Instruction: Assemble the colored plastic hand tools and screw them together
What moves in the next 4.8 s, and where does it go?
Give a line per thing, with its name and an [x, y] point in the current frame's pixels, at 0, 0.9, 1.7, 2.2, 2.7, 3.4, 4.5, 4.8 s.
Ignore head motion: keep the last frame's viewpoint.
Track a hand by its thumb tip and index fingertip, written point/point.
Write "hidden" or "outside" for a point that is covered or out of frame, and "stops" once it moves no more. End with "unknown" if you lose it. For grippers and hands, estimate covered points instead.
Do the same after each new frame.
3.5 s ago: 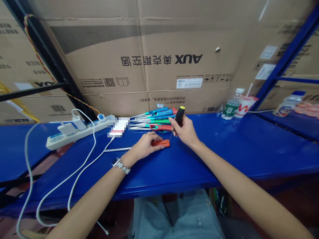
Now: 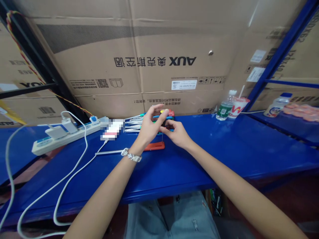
black and yellow screwdriver: [163, 123] [162, 122] [162, 124] [166, 124] [167, 124] [162, 125] [166, 124] [173, 132]
left hand: [170, 111]/[166, 109] [166, 112]/[170, 116] [171, 112]/[166, 113] [159, 133]/[158, 131] [159, 148]/[159, 145] [160, 149]/[160, 145] [160, 149]/[160, 145] [158, 152]/[158, 141]
right hand: [157, 127]/[165, 131] [158, 127]/[161, 131] [155, 130]/[165, 128] [156, 130]/[159, 126] [159, 128]/[163, 129] [153, 129]/[161, 127] [156, 126]/[163, 126] [166, 134]/[177, 138]

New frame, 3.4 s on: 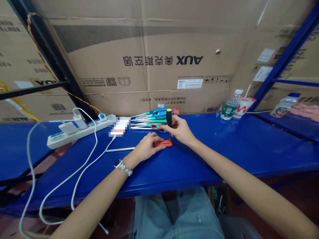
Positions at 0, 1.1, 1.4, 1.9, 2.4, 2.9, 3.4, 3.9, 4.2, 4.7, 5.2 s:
black and yellow screwdriver: [169, 122] [174, 121] [179, 129] [181, 144] [181, 144] [181, 144] [181, 144] [178, 142] [182, 132] [158, 116] [159, 118]
orange long-neck lighter: [159, 127] [159, 127] [159, 127] [159, 127] [165, 124] [163, 131] [163, 132] [155, 135] [156, 139] stops
left hand: [167, 145]/[166, 142] [166, 146]/[166, 142] [165, 149]/[164, 138] [155, 148]/[157, 142] [157, 150]/[157, 143] [157, 136]/[160, 126] [156, 137]/[161, 126] [150, 139]/[150, 134] [152, 142]/[154, 137] [139, 127]/[141, 130] [142, 131]/[144, 132]
right hand: [161, 126]/[168, 125] [164, 123]/[170, 123] [173, 131]/[183, 135] [173, 130]/[172, 128] [170, 120]/[173, 127] [166, 131]/[168, 131] [170, 137]/[170, 131] [175, 144]/[177, 142] [177, 136]/[180, 132] [152, 115]/[157, 113] [153, 117]/[156, 114]

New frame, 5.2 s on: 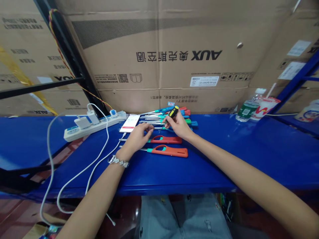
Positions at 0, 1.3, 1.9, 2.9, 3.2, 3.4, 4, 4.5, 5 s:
black and yellow screwdriver: [171, 116] [197, 114] [192, 116] [186, 117] stops
left hand: [152, 129]/[154, 130] [181, 138]/[179, 134] [178, 141]/[176, 138] [192, 108]/[189, 105] [195, 109]/[184, 105] [195, 109]/[189, 110] [192, 107]/[191, 111] [191, 108]/[191, 113] [190, 107]/[190, 109]
right hand: [164, 115]/[167, 112] [187, 115]/[192, 115] [182, 117]/[188, 117] [178, 121]/[177, 116] [177, 122]/[186, 124] [178, 122]/[182, 120] [180, 122]/[178, 123] [180, 121]/[179, 124] [178, 122]/[181, 126]

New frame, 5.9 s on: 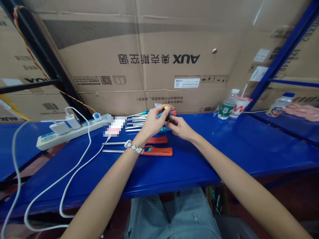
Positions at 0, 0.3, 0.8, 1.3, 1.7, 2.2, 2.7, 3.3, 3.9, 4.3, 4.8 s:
black and yellow screwdriver: [166, 118] [166, 119] [167, 118] [166, 117] [167, 119] [184, 113] [182, 114] [179, 115] [184, 114] [189, 112] [187, 113]
green long-neck lighter: [158, 122] [158, 122] [158, 122] [158, 122] [158, 122] [167, 129] [159, 132] [156, 133] [163, 121] [166, 121] [162, 120]
blue long-neck lighter: [161, 130] [161, 130] [161, 130] [161, 130] [161, 130] [161, 130] [161, 130] [161, 130] [161, 130] [161, 130] [169, 131]
left hand: [172, 107]/[174, 111] [175, 108]/[169, 109] [160, 119]/[161, 121] [161, 142]/[162, 138] [165, 143]/[162, 140] [161, 132]/[168, 128] [153, 130]/[167, 127] [148, 132]/[165, 126] [161, 123]/[167, 115] [166, 131]/[166, 126] [163, 134]/[167, 130]
right hand: [161, 123]/[162, 123] [158, 124]/[169, 124] [161, 125]/[161, 121] [161, 122]/[160, 123] [158, 124]/[169, 124] [180, 110]/[183, 116] [177, 113]/[179, 118] [174, 117]/[174, 120] [179, 113]/[181, 119] [184, 110]/[185, 116] [182, 110]/[183, 117]

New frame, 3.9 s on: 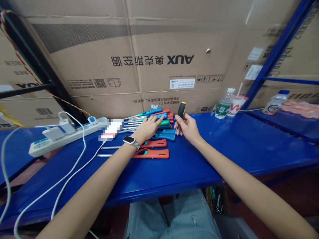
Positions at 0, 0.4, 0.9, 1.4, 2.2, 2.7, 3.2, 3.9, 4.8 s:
black and yellow screwdriver: [180, 116] [185, 113] [183, 114] [184, 114] [151, 116] [146, 119] [153, 115] [174, 112] [175, 112]
green long-neck lighter: [159, 123] [162, 122] [158, 122] [158, 122] [143, 127] [137, 131] [139, 129] [154, 129] [153, 130]
left hand: [158, 125]/[164, 116] [163, 133]/[163, 128] [160, 135]/[164, 131] [157, 132]/[163, 129] [129, 134]/[136, 133] [128, 139]/[135, 138] [135, 135]/[138, 133] [159, 131]/[159, 133] [160, 133]/[159, 136]
right hand: [175, 114]/[177, 120] [179, 111]/[181, 117] [177, 112]/[179, 118] [178, 112]/[180, 117] [142, 118]/[148, 118] [140, 121]/[145, 122] [145, 116]/[150, 119] [167, 111]/[169, 116] [167, 112]/[169, 117]

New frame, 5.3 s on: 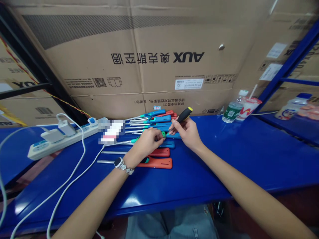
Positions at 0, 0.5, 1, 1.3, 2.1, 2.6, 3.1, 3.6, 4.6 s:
green long-neck lighter: [156, 136] [151, 137] [154, 137] [154, 137] [153, 138] [150, 139] stops
left hand: [164, 139]/[162, 142] [170, 145]/[169, 140] [163, 146]/[161, 143] [163, 146]/[159, 144] [162, 146]/[159, 143] [167, 143]/[166, 143] [168, 141]/[168, 144] [168, 141]/[168, 144] [168, 143]/[169, 139]
right hand: [171, 120]/[174, 123] [174, 119]/[178, 120] [173, 123]/[177, 123] [169, 126]/[174, 125] [169, 126]/[173, 126] [171, 123]/[175, 124] [173, 122]/[177, 123] [173, 122]/[177, 123] [171, 124]/[175, 123]

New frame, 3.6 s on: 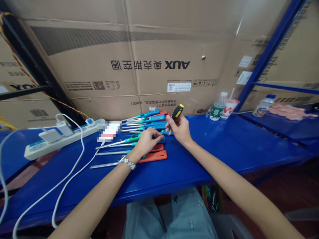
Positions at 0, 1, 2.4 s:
black and yellow screwdriver: [175, 115] [173, 116] [168, 119]
left hand: [163, 136]/[163, 139] [163, 138]/[163, 135] [157, 139]/[162, 139]
right hand: [166, 117]/[170, 119] [164, 119]/[169, 119] [159, 123]/[164, 122]

